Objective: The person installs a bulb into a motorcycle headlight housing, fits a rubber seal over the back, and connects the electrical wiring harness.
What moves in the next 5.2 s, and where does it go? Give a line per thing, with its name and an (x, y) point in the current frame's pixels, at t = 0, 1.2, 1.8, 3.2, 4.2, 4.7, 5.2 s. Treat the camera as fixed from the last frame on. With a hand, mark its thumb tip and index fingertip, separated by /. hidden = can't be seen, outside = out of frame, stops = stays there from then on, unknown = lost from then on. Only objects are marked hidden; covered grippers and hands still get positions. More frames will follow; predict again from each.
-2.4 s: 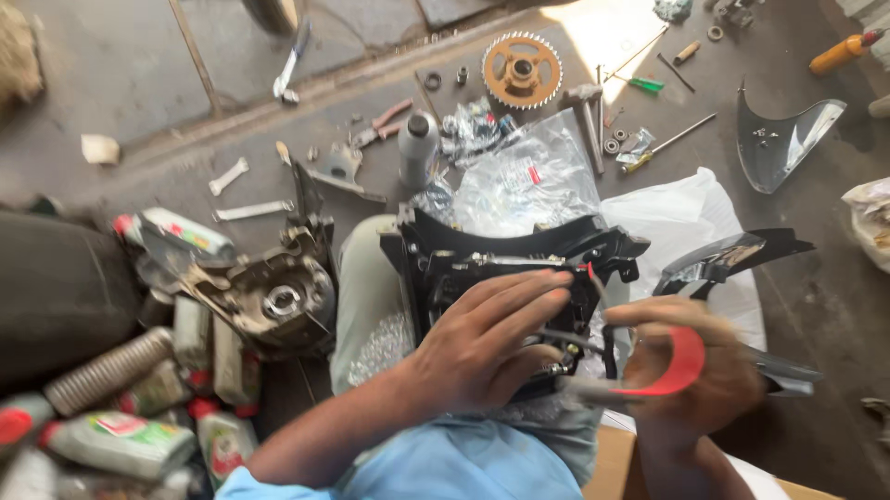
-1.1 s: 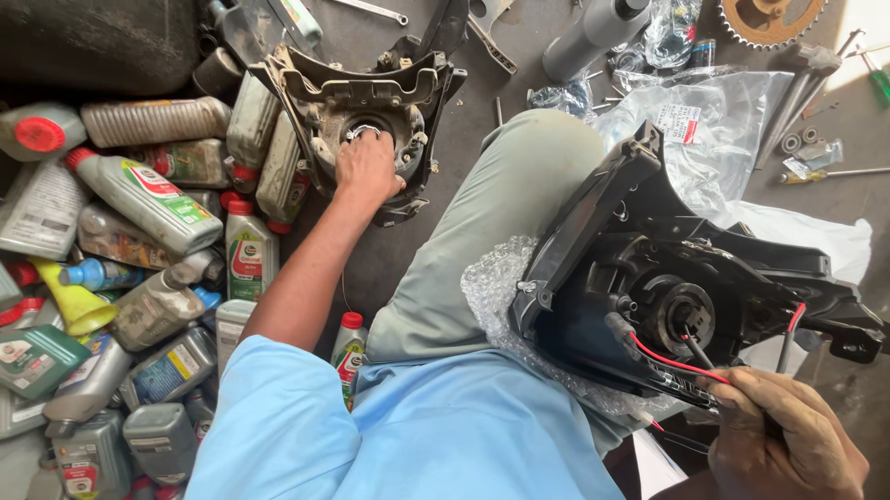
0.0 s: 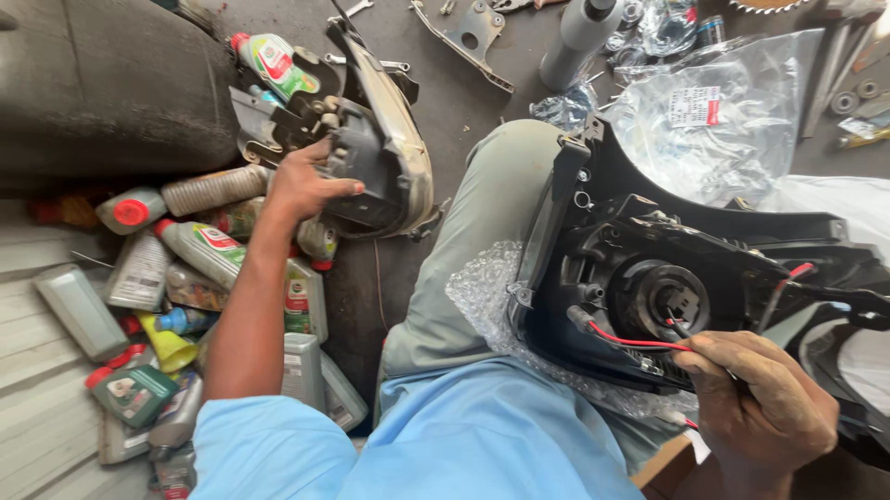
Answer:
black headlight housing with wires: (661, 285) (636, 281) (637, 287) (626, 275) (651, 284) (749, 271) outside
dusty old headlight assembly: (362, 153) (208, 194) (237, 172) (266, 208) (357, 179) (368, 148) (609, 231)
red and black wire with grey bulb socket: (612, 336) (623, 331) (631, 345) (629, 344) (619, 346) outside (507, 334)
left hand: (360, 188)/(347, 150) (230, 231)/(221, 196) (235, 228)/(223, 192) (262, 278)/(265, 236) (386, 204)/(375, 164) (403, 211)/(395, 173) (593, 289)/(601, 260)
right hand: (682, 339)/(706, 340) (700, 346)/(689, 351) (699, 362)/(685, 370) (693, 371)/(688, 370) (688, 347)/(704, 348) outside (776, 422)/(778, 383)

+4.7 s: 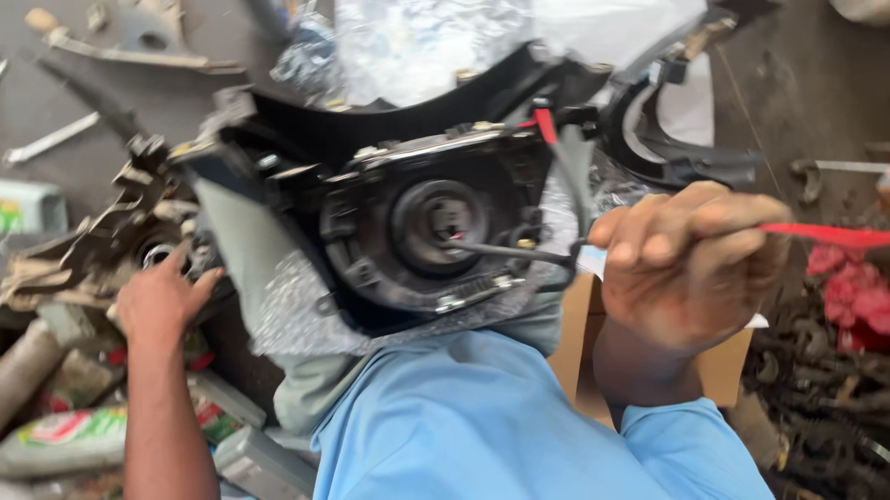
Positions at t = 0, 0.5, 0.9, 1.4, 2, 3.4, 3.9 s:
black headlight housing with wires: (424, 208) (544, 166) (425, 205) (431, 192) (434, 198) (458, 225) (458, 225)
dusty old headlight assembly: (125, 243) (342, 214) hidden hidden hidden hidden hidden
old brown wiring harness: hidden hidden (579, 160) (579, 160) (581, 159) (676, 229) hidden
red and black wire with grey bulb socket: (820, 233) (400, 341) (436, 202) stops
left hand: (221, 275)/(184, 244) (367, 277)/(360, 242) (458, 262)/(451, 239) (449, 249)/(440, 232) (448, 245)/(435, 229) (736, 223)/(720, 212) (837, 231)/(869, 159)
right hand: (731, 246)/(693, 217) (558, 309)/(533, 279) (767, 170)/(770, 162) (575, 163)/(578, 160) (556, 166)/(558, 161) (717, 233)/(731, 215) (886, 207)/outside

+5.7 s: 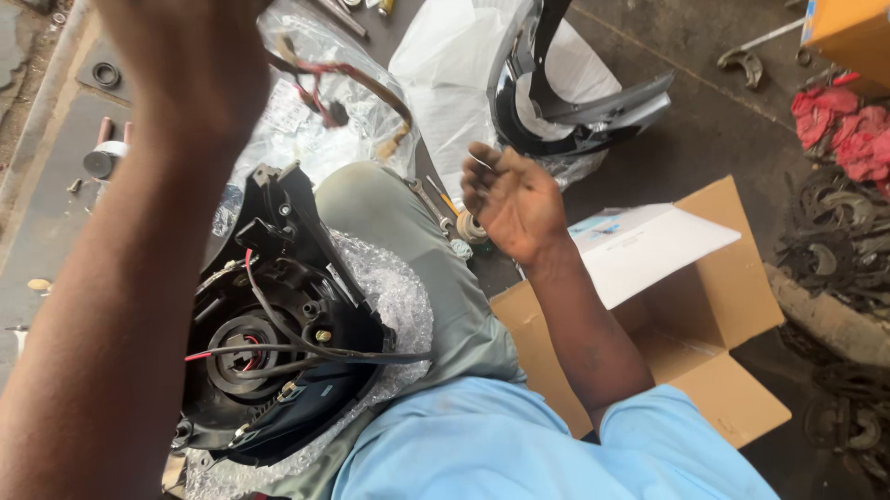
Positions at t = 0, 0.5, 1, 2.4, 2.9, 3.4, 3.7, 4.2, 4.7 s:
old brown wiring harness: hidden hidden (285, 29) hidden outside (196, 483) outside outside outside
red and black wire with grey bulb socket: (202, 356) (202, 356) (202, 356) (202, 356) (202, 356) (202, 356) (202, 356) (202, 356) (67, 385)
right hand: (511, 146)/(473, 146) (439, 155)/(433, 144) (398, 119)/(411, 120) (370, 113)/(379, 117) (499, 61)/(485, 76) (467, 76)/(455, 90) (426, 102)/(419, 120) (412, 150)/(399, 143) (328, 250)/(311, 221)

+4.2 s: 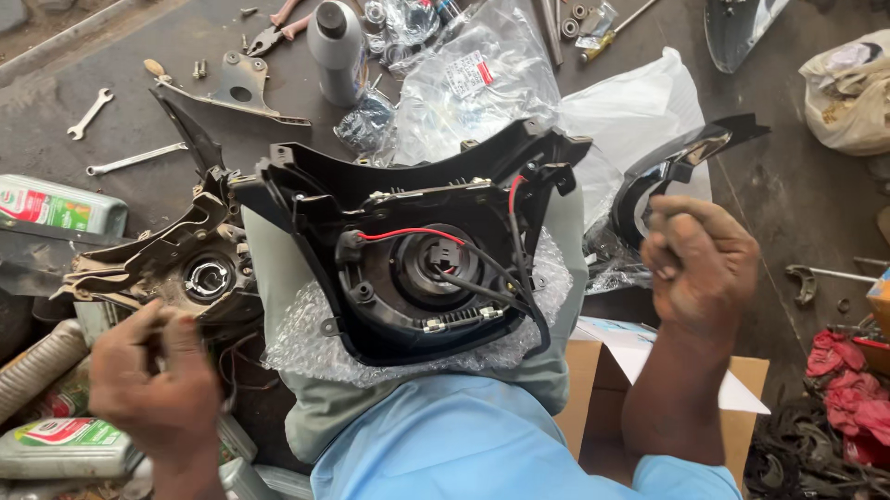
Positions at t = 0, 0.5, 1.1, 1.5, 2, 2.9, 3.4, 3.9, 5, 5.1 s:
small clear bulb: hidden (602, 253) (471, 289) (480, 295) (452, 285) (464, 281) (460, 272) (460, 275) (448, 277) (447, 278)
red and black wire with grey bulb socket: (375, 237) (402, 241) (423, 259) (423, 276) (430, 276) (442, 275) (432, 280) (425, 285) (406, 292) (404, 294)
left hand: (195, 322)/(169, 316) (358, 264)/(371, 223) (408, 282)/(395, 256) (404, 283)/(416, 262) (418, 286)/(422, 262) (428, 286)/(434, 261) (448, 285)/(444, 267) (446, 284)/(444, 273) (434, 285)/(433, 281) (433, 286)/(432, 282)
right hand: (685, 220)/(668, 207) (615, 263)/(600, 230) (481, 296)/(482, 267) (493, 304)/(499, 275) (456, 301)/(468, 274) (467, 290)/(473, 264) (485, 264)/(461, 270) (488, 253)/(459, 276) (539, 257)/(520, 231) (541, 254)/(519, 232)

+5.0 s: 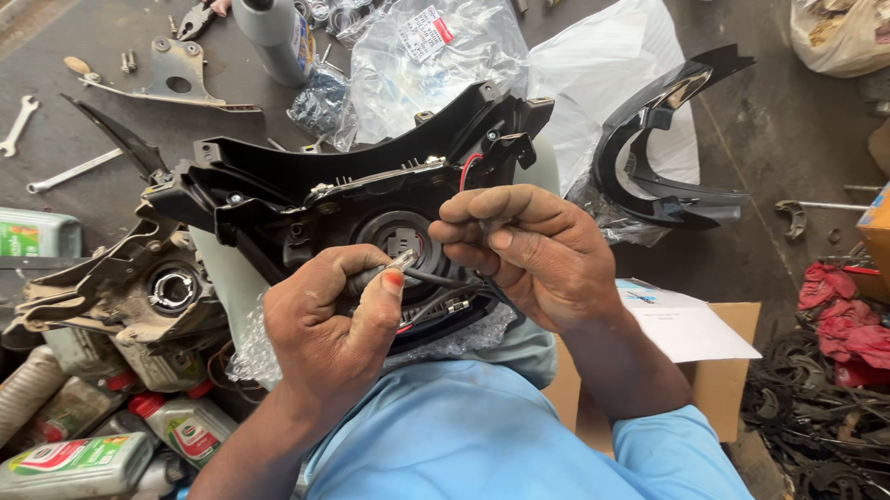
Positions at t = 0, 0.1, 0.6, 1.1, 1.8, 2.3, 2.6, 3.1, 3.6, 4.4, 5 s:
small clear bulb: (485, 226) (483, 227) (489, 198) (498, 198) (490, 197) (477, 214) hidden hidden hidden hidden hidden
right hand: (501, 231)/(477, 204) (503, 227)/(476, 206) (507, 218)/(507, 208) (497, 228)/(515, 215) (489, 225)/(504, 216) (478, 237)/(496, 195) (448, 262)/(452, 235) (423, 286)/(407, 256) (422, 272)/(411, 262) stops

